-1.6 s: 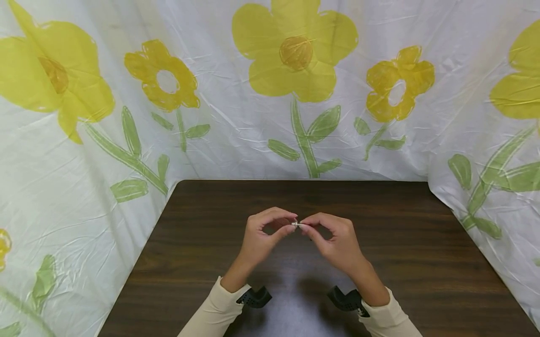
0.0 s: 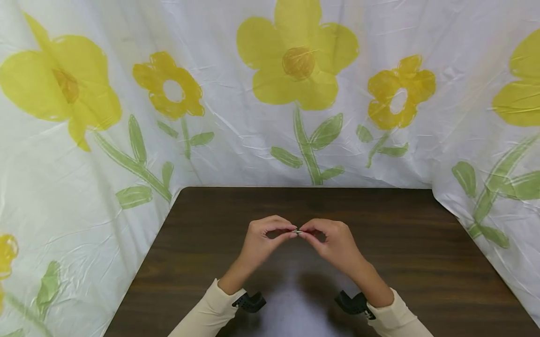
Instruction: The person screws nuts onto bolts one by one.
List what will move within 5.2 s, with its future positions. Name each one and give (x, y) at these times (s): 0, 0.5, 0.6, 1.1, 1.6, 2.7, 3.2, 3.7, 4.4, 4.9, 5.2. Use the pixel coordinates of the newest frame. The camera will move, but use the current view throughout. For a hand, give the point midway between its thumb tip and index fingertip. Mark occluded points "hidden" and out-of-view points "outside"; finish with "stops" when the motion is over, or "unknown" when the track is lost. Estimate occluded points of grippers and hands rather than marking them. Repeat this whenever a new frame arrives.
silver bolt with nut: (298, 232) (299, 252) (299, 255) (299, 269) stops
left hand: (292, 233) (296, 254) (296, 257) (297, 269) (298, 272) (301, 251) (304, 243) (309, 244) (313, 246) stops
right hand: (297, 236) (299, 256) (299, 259) (298, 270) (298, 274) (317, 261) (334, 250) stops

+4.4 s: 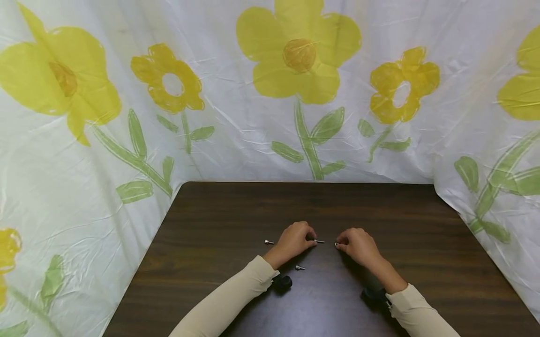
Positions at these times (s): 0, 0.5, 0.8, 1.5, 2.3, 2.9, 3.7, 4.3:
silver bolt: (319, 242) (319, 242) (318, 242) (310, 239) (313, 227) (310, 228) (307, 222) (307, 219)
silver hex nut: (337, 244) (336, 243) (337, 241) (332, 240) (320, 227) (316, 228) (314, 223) (314, 219)
left hand: (313, 241) (313, 243) (312, 243) (305, 237) (305, 229) (304, 228) (299, 223) (299, 221)
right hand: (333, 246) (333, 245) (334, 243) (329, 240) (318, 231) (311, 230) (308, 226) (308, 222)

